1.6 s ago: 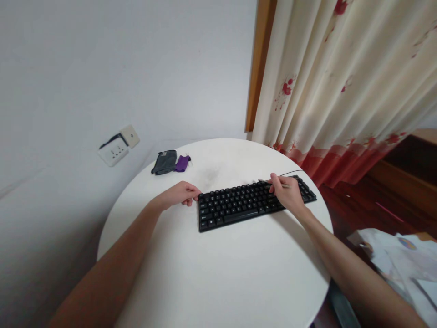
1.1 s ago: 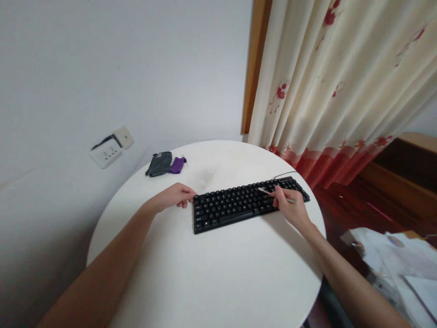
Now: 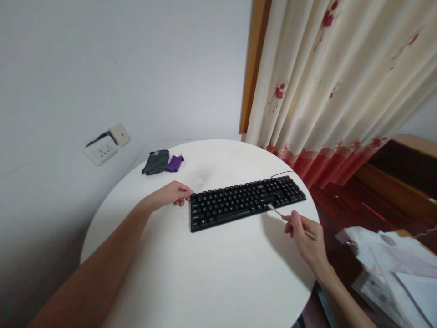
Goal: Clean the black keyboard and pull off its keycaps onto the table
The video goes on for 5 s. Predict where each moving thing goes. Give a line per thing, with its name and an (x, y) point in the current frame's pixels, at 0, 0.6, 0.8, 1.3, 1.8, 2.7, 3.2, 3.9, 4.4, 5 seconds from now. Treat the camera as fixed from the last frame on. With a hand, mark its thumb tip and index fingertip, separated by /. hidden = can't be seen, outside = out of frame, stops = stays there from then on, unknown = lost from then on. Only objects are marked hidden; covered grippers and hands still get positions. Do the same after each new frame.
small light-colored cleaning brush: (291, 222) (277, 183) (274, 185) (287, 209) (299, 226) (278, 184) (284, 194) (292, 212) (298, 227) (309, 246)
right hand: (292, 214)/(283, 223) (280, 175)/(272, 185) (273, 177)/(270, 191) (287, 203)/(284, 215) (300, 221)/(293, 228) (277, 176)/(273, 186) (283, 187)/(280, 197) (290, 208)/(291, 220) (297, 224)/(292, 232) (310, 244)/(300, 248)

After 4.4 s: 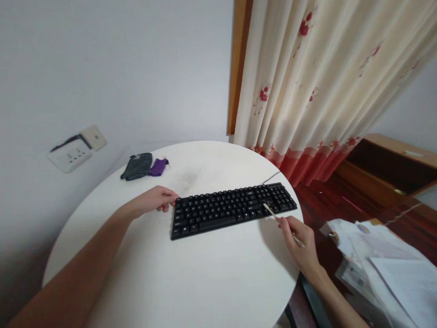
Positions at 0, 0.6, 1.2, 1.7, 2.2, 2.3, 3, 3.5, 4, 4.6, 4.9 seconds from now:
small light-colored cleaning brush: (283, 225) (293, 242) (279, 195) (275, 198) (275, 200) (278, 204) (289, 231) (297, 246) (285, 197) (291, 217) (299, 238)
left hand: (178, 200)/(179, 206) (179, 200)/(180, 205) (180, 200)/(179, 205) (183, 191)/(182, 195) (220, 233)/(224, 205) stops
right hand: (282, 222)/(278, 230) (293, 240)/(286, 245) (279, 189)/(273, 194) (273, 192)/(270, 200) (274, 196)/(273, 206) (277, 200)/(276, 211) (291, 229)/(283, 232) (298, 241)/(292, 249) (286, 191)/(279, 195) (291, 212)/(286, 219) (299, 234)/(294, 241)

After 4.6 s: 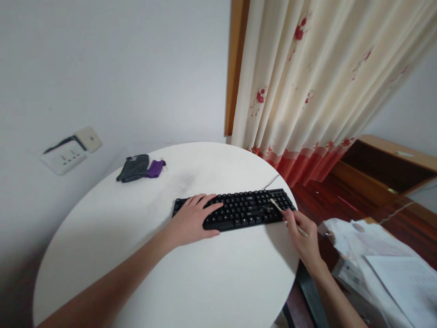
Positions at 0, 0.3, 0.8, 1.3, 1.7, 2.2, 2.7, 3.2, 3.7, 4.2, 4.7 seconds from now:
small light-colored cleaning brush: (288, 217) (296, 238) (308, 232) (286, 201) (292, 211) (306, 235) (320, 239) (294, 200) (304, 219) (312, 238) (319, 224)
right hand: (288, 212)/(283, 219) (296, 234)/(291, 241) (309, 226)/(301, 233) (288, 193)/(280, 197) (294, 206)/(287, 211) (307, 229)/(303, 243) (325, 232)/(312, 231) (294, 194)/(288, 201) (306, 214)/(298, 221) (315, 233)/(305, 236) (324, 218)/(313, 219)

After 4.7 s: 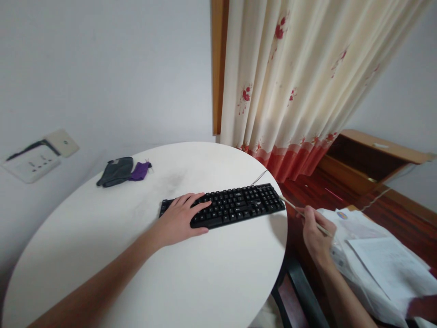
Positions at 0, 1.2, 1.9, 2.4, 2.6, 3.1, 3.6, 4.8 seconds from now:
small light-colored cleaning brush: (303, 214) (296, 216) (312, 230) (301, 209) (294, 198) (273, 179) (244, 160) (243, 158)
left hand: (206, 228)/(211, 203) (205, 229)/(211, 203) (205, 229)/(211, 203) (205, 229)/(211, 203) (205, 229)/(211, 204) (206, 232)/(211, 204) (206, 237)/(212, 205) (206, 240)/(212, 205)
right hand: (307, 207)/(298, 210) (297, 209)/(289, 212) (314, 219)/(306, 222) (306, 201)/(297, 204) (297, 193)/(289, 196) (271, 178)/(271, 182) (247, 164)/(244, 164) (246, 158)/(244, 159)

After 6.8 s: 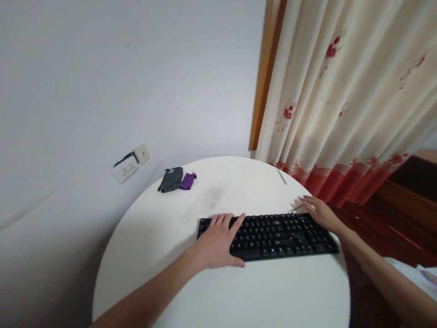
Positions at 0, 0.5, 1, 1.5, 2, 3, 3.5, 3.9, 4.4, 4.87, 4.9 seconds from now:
purple cloth: (188, 181) (188, 181) (188, 181) (190, 181) (215, 216) (221, 225) (221, 236) (213, 234) (206, 228) (177, 245) (174, 249)
left hand: (243, 269)/(244, 216) (238, 279)/(238, 219) (202, 192)/(198, 186) (189, 187)/(190, 188) (212, 203)/(216, 204) (220, 221)/(221, 213) (218, 233)/(218, 233) (203, 205)/(204, 207) (204, 217)/(201, 222) (204, 214)/(199, 221) (204, 213)/(199, 221)
right hand: (302, 202)/(298, 202) (304, 210)/(305, 218) (245, 197)/(244, 201) (241, 206)/(239, 210) (232, 211)/(230, 200) (234, 220)/(229, 217) (232, 226)/(225, 229) (216, 245)/(211, 237) (216, 229)/(211, 228) (188, 243)/(183, 249) (187, 247)/(183, 254)

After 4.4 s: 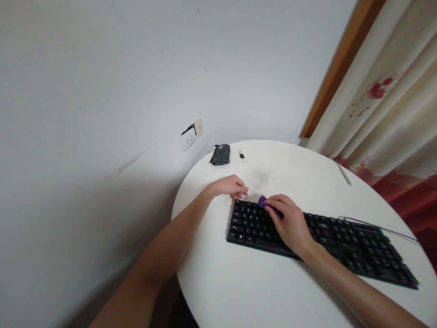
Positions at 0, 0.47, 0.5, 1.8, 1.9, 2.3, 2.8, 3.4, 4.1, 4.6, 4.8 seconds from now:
purple cloth: (264, 202) (232, 209) (230, 212) (237, 206) (237, 206) (241, 204) (238, 212) (239, 214) (242, 206) (240, 219) (240, 211)
right hand: (267, 207)/(260, 205) (237, 211)/(233, 215) (237, 214)/(232, 219) (238, 208)/(234, 210) (239, 208)/(235, 209) (240, 207)/(236, 208) (237, 212)/(233, 213) (236, 214)/(233, 215) (238, 210)/(235, 211) (235, 219)/(231, 221) (237, 214)/(233, 216)

